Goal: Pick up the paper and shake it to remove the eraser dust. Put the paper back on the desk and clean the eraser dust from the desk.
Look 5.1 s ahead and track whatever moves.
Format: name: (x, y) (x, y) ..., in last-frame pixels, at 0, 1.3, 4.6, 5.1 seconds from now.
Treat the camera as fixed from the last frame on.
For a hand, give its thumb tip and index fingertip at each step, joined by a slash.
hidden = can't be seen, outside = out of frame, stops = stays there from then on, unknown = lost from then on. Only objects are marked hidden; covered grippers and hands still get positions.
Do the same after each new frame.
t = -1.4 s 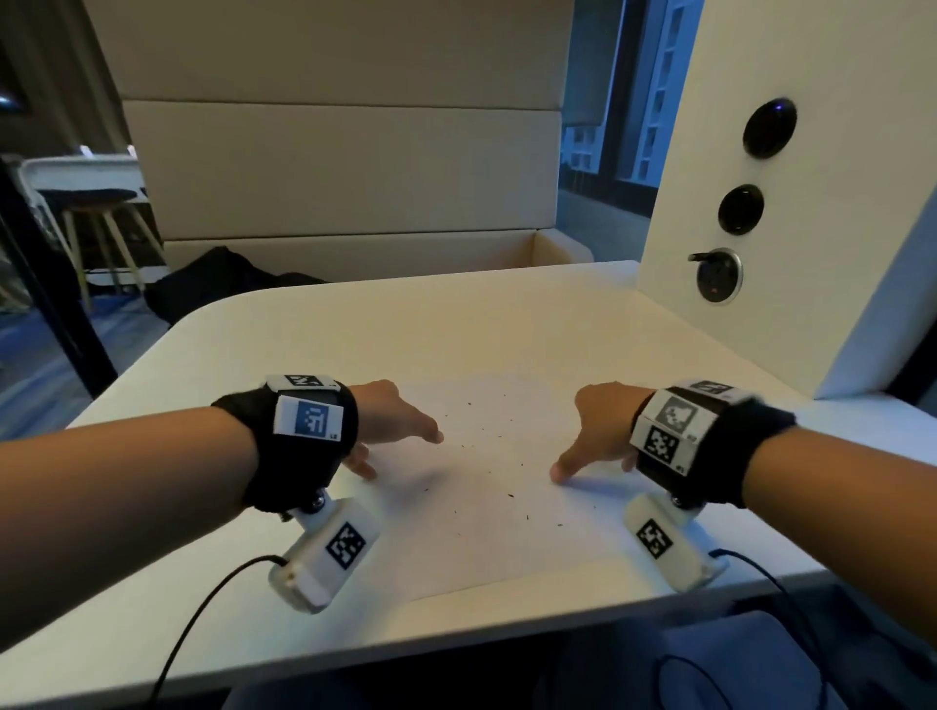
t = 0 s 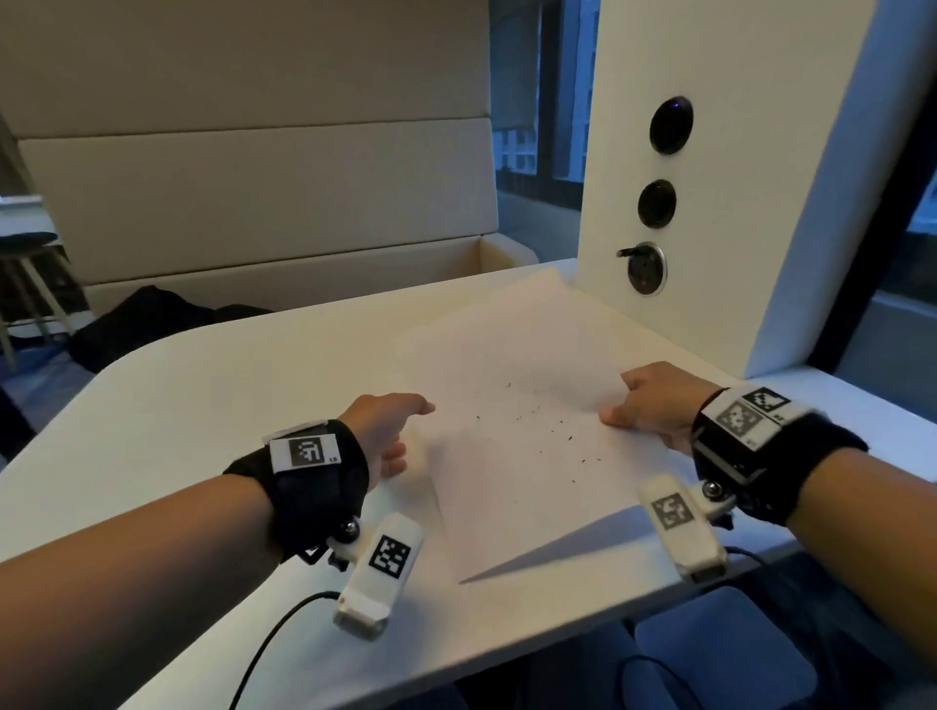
white sheet of paper: (524, 417) (575, 264) (437, 363) (437, 363)
dark eraser dust: (539, 420) (589, 481) stops
left hand: (432, 410)/(413, 414) (480, 336)/(491, 305) unknown
right hand: (598, 419)/(606, 411) (669, 328)/(660, 323) unknown

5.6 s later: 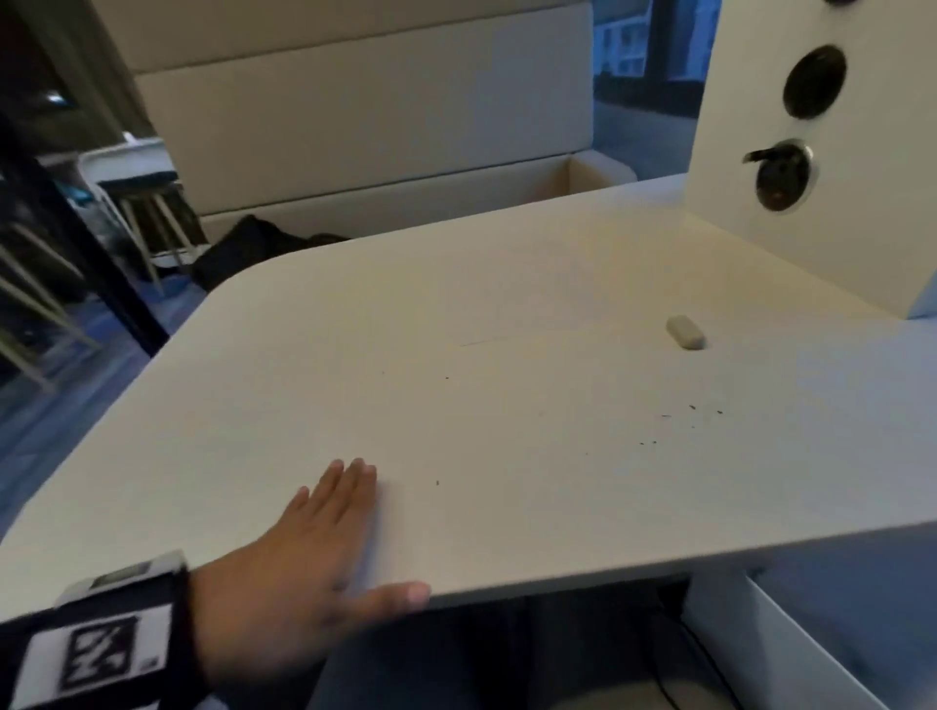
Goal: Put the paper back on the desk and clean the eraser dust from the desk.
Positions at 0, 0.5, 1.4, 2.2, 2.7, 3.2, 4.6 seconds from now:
dark eraser dust: (681, 422) (681, 422) (681, 422) (681, 422) (754, 445) (862, 479) (862, 479)

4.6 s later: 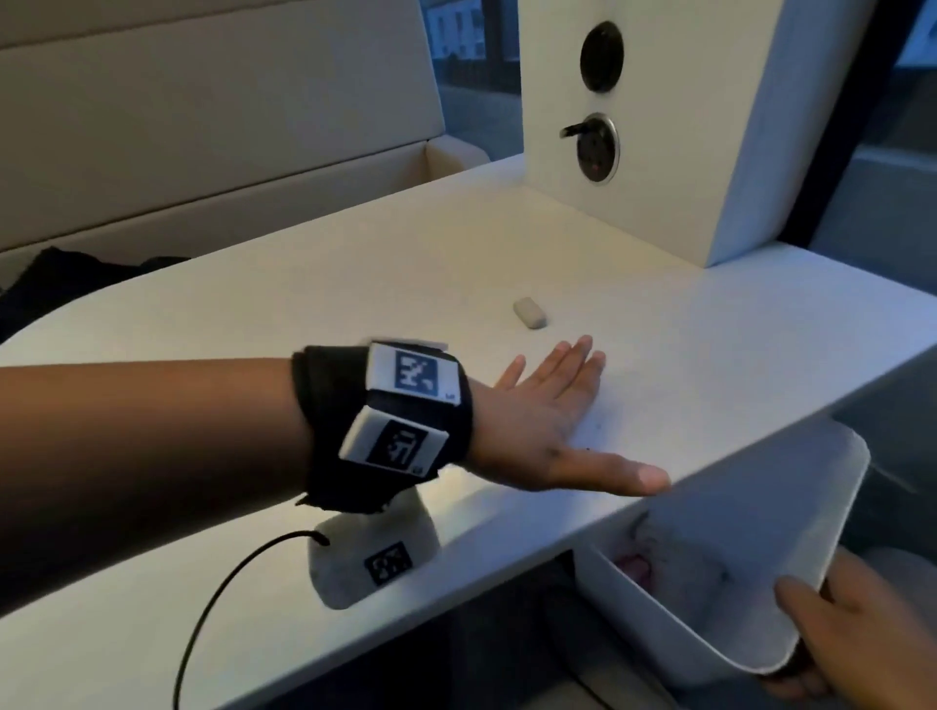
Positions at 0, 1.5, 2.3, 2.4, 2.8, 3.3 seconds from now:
small white waste bin: hidden (725, 557) (726, 545) (723, 547) (752, 526) (778, 547)
dark eraser dust: (667, 435) (667, 435) (667, 435) (667, 435) (745, 435) hidden

